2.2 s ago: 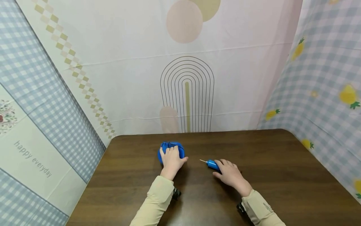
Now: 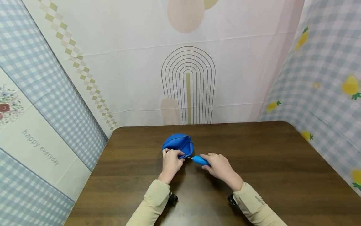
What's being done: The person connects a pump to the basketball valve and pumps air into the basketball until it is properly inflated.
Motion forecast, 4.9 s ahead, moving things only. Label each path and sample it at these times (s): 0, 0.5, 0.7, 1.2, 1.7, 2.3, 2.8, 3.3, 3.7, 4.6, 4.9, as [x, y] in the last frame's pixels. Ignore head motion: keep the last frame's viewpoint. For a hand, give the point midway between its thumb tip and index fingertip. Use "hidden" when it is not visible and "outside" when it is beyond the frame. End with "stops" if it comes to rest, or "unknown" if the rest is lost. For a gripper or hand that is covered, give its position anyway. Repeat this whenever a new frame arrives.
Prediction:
small blue basketball: [178, 146] [178, 146] [178, 146] [178, 146] [177, 147] [178, 149] [182, 149] [181, 147] [181, 152] stops
blue hand pump with black plunger: [206, 163] [204, 160] [204, 159] [201, 157] [196, 151] [195, 156] [203, 164] [204, 162] [203, 164] [198, 166] [198, 166]
left hand: [186, 155] [186, 155] [186, 155] [186, 156] [185, 157] [186, 159] [189, 161] [189, 156] [189, 160] [186, 165] [185, 167]
right hand: [202, 161] [200, 159] [201, 158] [199, 160] [194, 156] [192, 160] [199, 166] [200, 164] [199, 165] [196, 169] [195, 170]

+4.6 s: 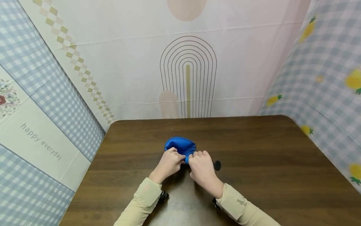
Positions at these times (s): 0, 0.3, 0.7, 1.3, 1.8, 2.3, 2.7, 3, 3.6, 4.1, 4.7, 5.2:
small blue basketball: [180, 149] [181, 150] [179, 152] [181, 153] [184, 154] [179, 155] [176, 154] [176, 151] [173, 155] [172, 155] [172, 151] [178, 150]
blue hand pump with black plunger: [199, 162] [199, 161] [199, 166] [198, 171] [202, 171] [201, 164] [199, 160] [194, 156] [197, 161] [192, 161] [189, 157] [197, 154]
left hand: [185, 161] [185, 163] [184, 164] [183, 167] [201, 170] [201, 166] [210, 161] [205, 160] [207, 162] [202, 164] [200, 158] [204, 152]
right hand: [196, 165] [196, 166] [197, 167] [196, 171] [200, 171] [214, 156] [211, 149] [225, 143] [205, 148] [216, 149] [213, 149] [210, 147]

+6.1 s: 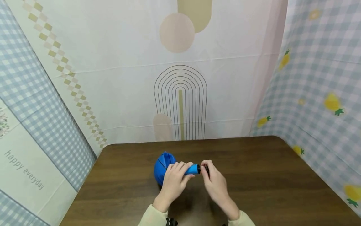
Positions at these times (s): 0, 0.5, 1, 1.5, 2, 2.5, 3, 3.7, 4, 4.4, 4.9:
small blue basketball: [166, 169] [165, 175] [162, 175] [164, 174] [159, 174] [156, 176] [161, 176] [162, 176] [158, 177] [161, 176] [158, 177]
blue hand pump with black plunger: [188, 169] [185, 169] [179, 166] [185, 169] [178, 167] [174, 166] [184, 171] [185, 171] [176, 166] [184, 171] [176, 168]
left hand: [196, 169] [193, 168] [188, 166] [192, 168] [188, 166] [183, 166] [192, 169] [193, 170] [184, 166] [193, 170] [185, 167]
right hand: [204, 165] [204, 165] [214, 160] [203, 166] [203, 166] [209, 166] [201, 171] [202, 172] [212, 165] [200, 173] [213, 167]

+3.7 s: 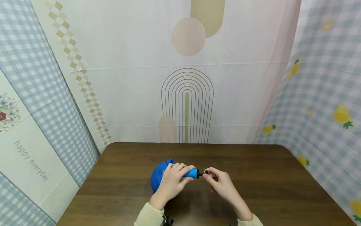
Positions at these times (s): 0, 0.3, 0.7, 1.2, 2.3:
blue hand pump with black plunger: [187, 173] [178, 168] [187, 173] [179, 169] [188, 173]
left hand: [196, 173] [187, 168] [195, 173] [188, 169] [196, 174]
right hand: [204, 175] [215, 169] [203, 176] [216, 171] [204, 177]

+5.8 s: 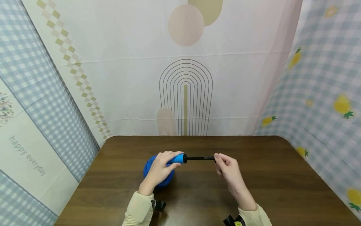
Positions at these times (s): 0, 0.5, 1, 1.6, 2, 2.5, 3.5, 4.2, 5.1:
blue hand pump with black plunger: [175, 159] [181, 160] [182, 162] [178, 160] [184, 165] [182, 171] [183, 161] [184, 162] [178, 160]
left hand: [184, 159] [188, 161] [190, 163] [187, 160] [193, 164] [190, 172] [190, 162] [193, 163] [187, 159]
right hand: [216, 160] [206, 163] [200, 165] [208, 163] [202, 165] [199, 172] [202, 160] [201, 162] [206, 160]

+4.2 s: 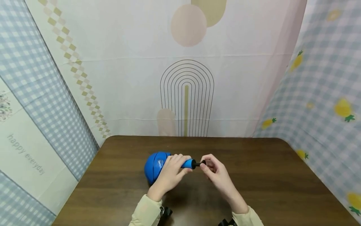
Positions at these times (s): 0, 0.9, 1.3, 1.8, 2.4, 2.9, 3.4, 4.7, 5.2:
blue hand pump with black plunger: [184, 163] [178, 160] [189, 167] [176, 159] [188, 167] [185, 165] [175, 159] [185, 167] [173, 160]
left hand: [193, 164] [188, 160] [198, 167] [187, 161] [197, 167] [195, 165] [186, 161] [196, 167] [184, 160]
right hand: [202, 163] [207, 161] [205, 165] [212, 161] [204, 167] [205, 165] [208, 162] [199, 166] [211, 161]

